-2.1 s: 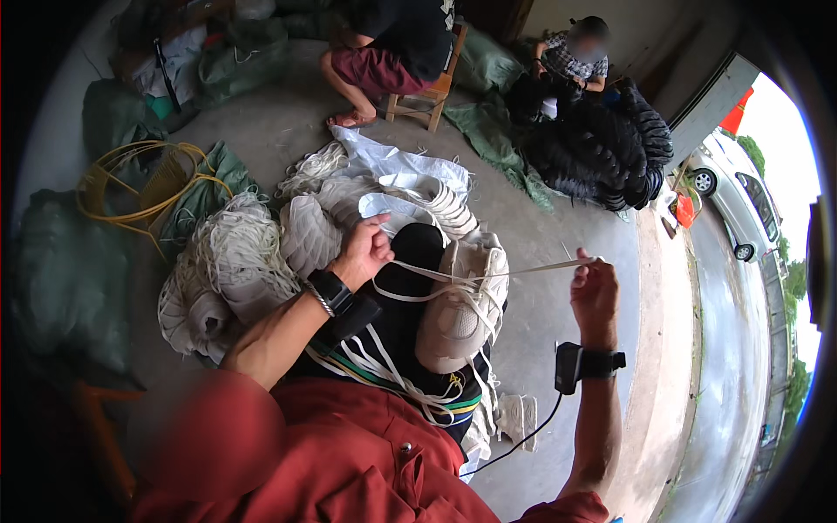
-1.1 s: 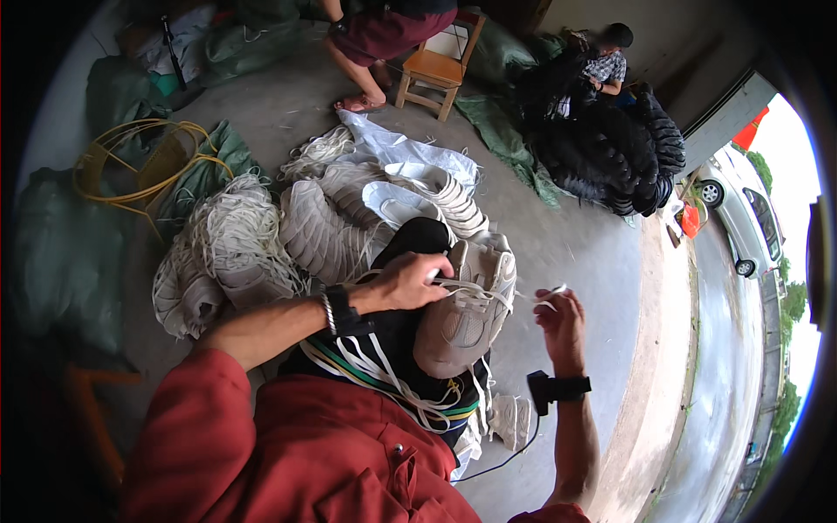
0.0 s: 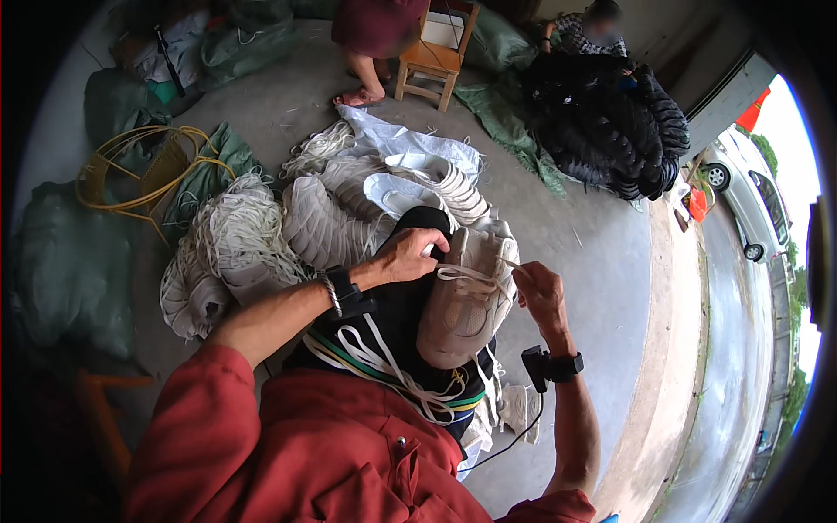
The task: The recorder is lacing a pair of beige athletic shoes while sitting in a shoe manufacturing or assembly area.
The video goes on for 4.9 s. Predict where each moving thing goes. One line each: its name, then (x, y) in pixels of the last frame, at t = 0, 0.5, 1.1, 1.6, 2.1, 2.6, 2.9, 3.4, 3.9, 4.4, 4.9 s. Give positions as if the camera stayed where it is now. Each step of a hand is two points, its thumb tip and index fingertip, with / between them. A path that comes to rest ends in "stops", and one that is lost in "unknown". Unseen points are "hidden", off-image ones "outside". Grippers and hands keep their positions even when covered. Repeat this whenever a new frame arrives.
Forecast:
left hand: (436, 259)/(445, 247) (444, 267)/(441, 266) (453, 274)/(444, 266) (446, 253)/(433, 264) (384, 206)/(393, 209) (198, 199)/(203, 199) (215, 234)/(213, 235) (375, 229)/(375, 235) (426, 250)/(425, 259) (428, 245)/(426, 255) (429, 244)/(427, 255)
right hand: (517, 274)/(515, 279) (511, 284)/(513, 280) (569, 278)/(569, 274) (503, 263)/(498, 253) (576, 257)/(566, 264) (719, 355)/(718, 346) (711, 292)/(707, 286) (641, 358)/(636, 360) (544, 336)/(536, 328) (496, 315)/(491, 308) (496, 312)/(490, 309)

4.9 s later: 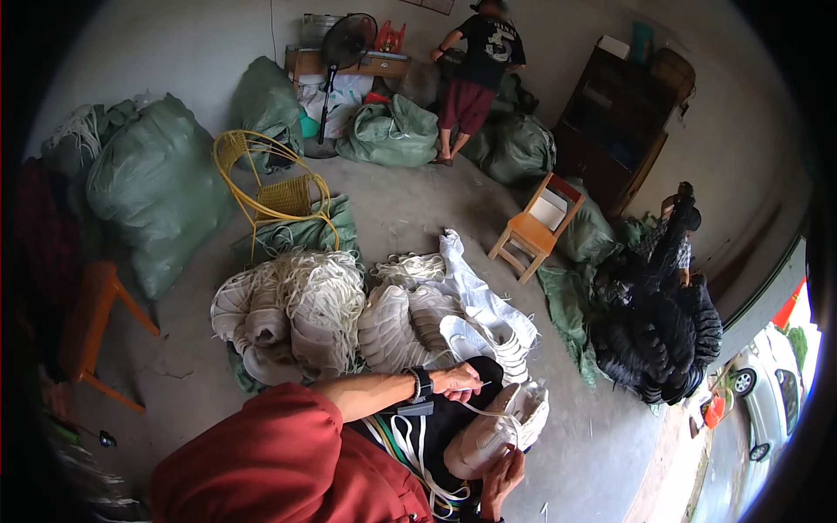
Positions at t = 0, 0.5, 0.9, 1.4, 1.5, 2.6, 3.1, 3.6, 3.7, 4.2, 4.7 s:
left hand: (484, 385)/(477, 393) (484, 384)/(476, 391) (485, 385)/(476, 392) (484, 383)/(476, 392) (484, 383)/(476, 392) (484, 384)/(476, 391) (484, 384)/(477, 391) (482, 391)/(481, 396) (473, 382)/(472, 385) (487, 395)/(482, 397) (491, 406)/(485, 410)
right hand: (511, 452)/(506, 449) (510, 454)/(508, 449) (511, 453)/(507, 449) (510, 454)/(507, 449) (510, 454)/(507, 449) (510, 453)/(505, 449) (511, 452)/(506, 448) (503, 459)/(507, 449) (497, 451)/(508, 443) (520, 452)/(519, 448) (530, 432)/(526, 431)

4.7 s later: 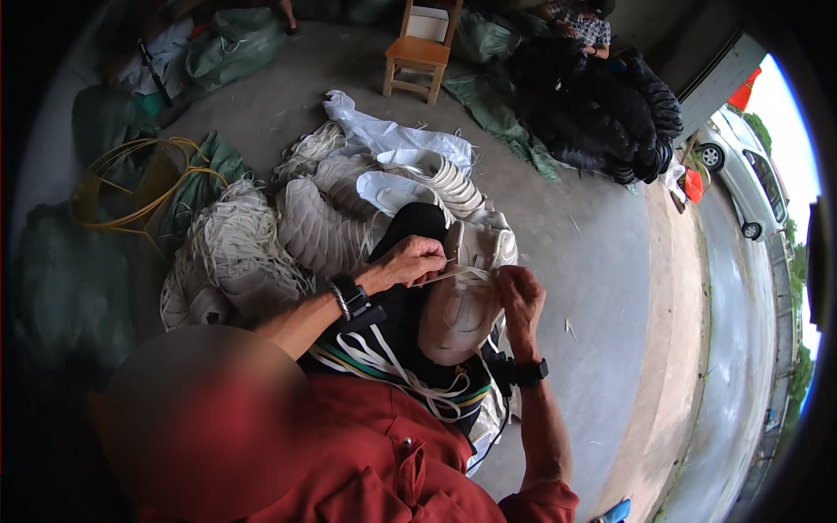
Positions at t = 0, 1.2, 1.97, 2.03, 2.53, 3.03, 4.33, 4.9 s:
beige athletic shoe: (467, 290) (466, 298) (468, 297) (468, 297) (469, 297) (468, 299) (455, 303) (458, 307)
flat off-white shoelace: (467, 272) (465, 279) (468, 278) (468, 278) (469, 277) (468, 279) (485, 288) (488, 295)
left hand: (444, 261)/(439, 269) (451, 256)/(465, 234) (451, 256)/(459, 241) (453, 257)/(460, 242) (455, 258)/(455, 245) (455, 262)/(452, 254) (489, 264)/(483, 264) (482, 266)/(484, 259)
right hand: (505, 273)/(501, 272) (503, 267)/(500, 232) (510, 276)/(503, 259) (513, 277)/(504, 259) (511, 277)/(506, 261) (510, 279)/(506, 265) (500, 272)/(499, 263) (502, 280)/(501, 273)

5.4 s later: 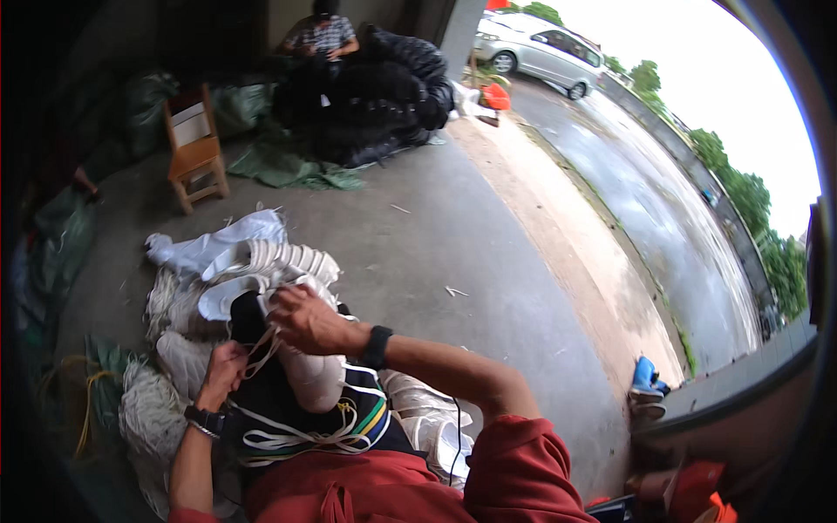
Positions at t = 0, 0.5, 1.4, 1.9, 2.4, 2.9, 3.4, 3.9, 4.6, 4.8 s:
beige athletic shoe: (310, 353) (321, 324) (297, 336) (302, 336) (298, 339) (298, 341) (294, 359) (304, 344) (308, 347) (311, 348)
flat off-white shoelace: (265, 344) (284, 329) (268, 336) (271, 335) (266, 338) (267, 338) (285, 334) (296, 323) (296, 329) (305, 331)
left hand: (248, 356)/(250, 357) (252, 348)/(250, 349) (252, 346)/(257, 349) (253, 348)/(257, 350) (254, 348)/(258, 348) (256, 349)/(261, 352) (274, 316)/(269, 313) (262, 321)/(267, 311) (284, 325)/(280, 326) (287, 309)/(284, 307)
right hand: (291, 336)/(280, 319) (298, 383)/(294, 367) (299, 371)/(284, 359) unknown

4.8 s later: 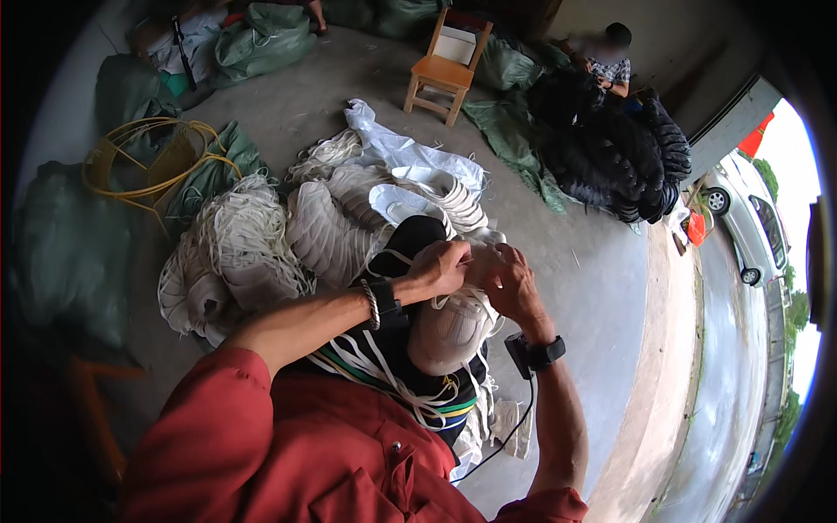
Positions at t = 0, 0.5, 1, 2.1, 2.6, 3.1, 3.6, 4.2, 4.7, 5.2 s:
flat off-white shoelace: (463, 293) (464, 295) (454, 273) (472, 286) (476, 292) (476, 295) (473, 298) (476, 278) (475, 277) (464, 279)
left hand: (465, 265)/(463, 260) (472, 278)/(466, 267) (419, 251)/(418, 245) (454, 310)/(454, 306) (459, 269)/(461, 268) (465, 267)/(471, 265) (475, 275)/(470, 265) (448, 274)/(442, 268) (454, 272)/(442, 272) (248, 216)/(246, 216)
right hand: (488, 279)/(488, 271) (483, 276)/(484, 266) (479, 271)/(477, 264) (491, 244)/(489, 233) (499, 258)/(500, 244) (493, 265)/(494, 248) (485, 280)/(486, 264) (573, 259)/(565, 259) (575, 268)/(568, 269) (686, 392)/(683, 386)

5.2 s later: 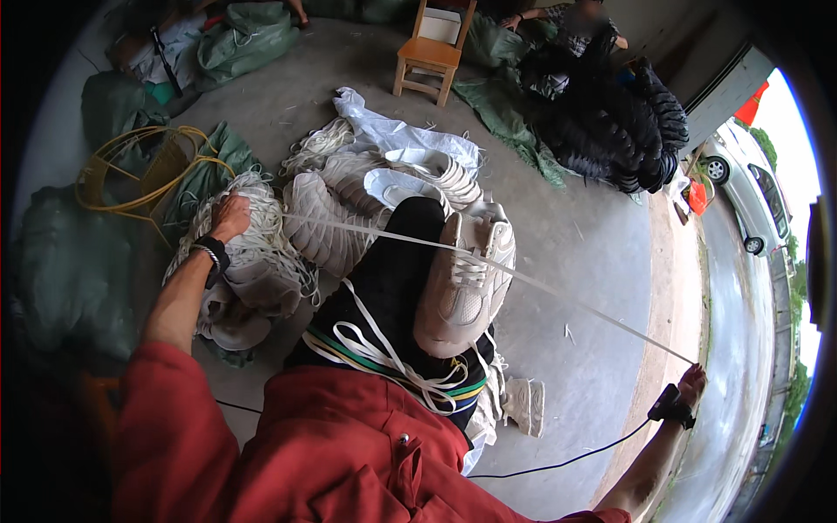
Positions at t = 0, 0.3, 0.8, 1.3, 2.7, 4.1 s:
left hand: (247, 210)/(245, 210) (379, 222)/(379, 213) (397, 216)/(403, 222) (245, 206)/(246, 205) (455, 244)/(449, 247) (477, 259)/(497, 258)
right hand: (698, 370)/(695, 363) (637, 318)/(641, 311) (674, 366)/(669, 359) (526, 272)/(521, 272) (470, 238)/(470, 230) (501, 269)/(503, 260)

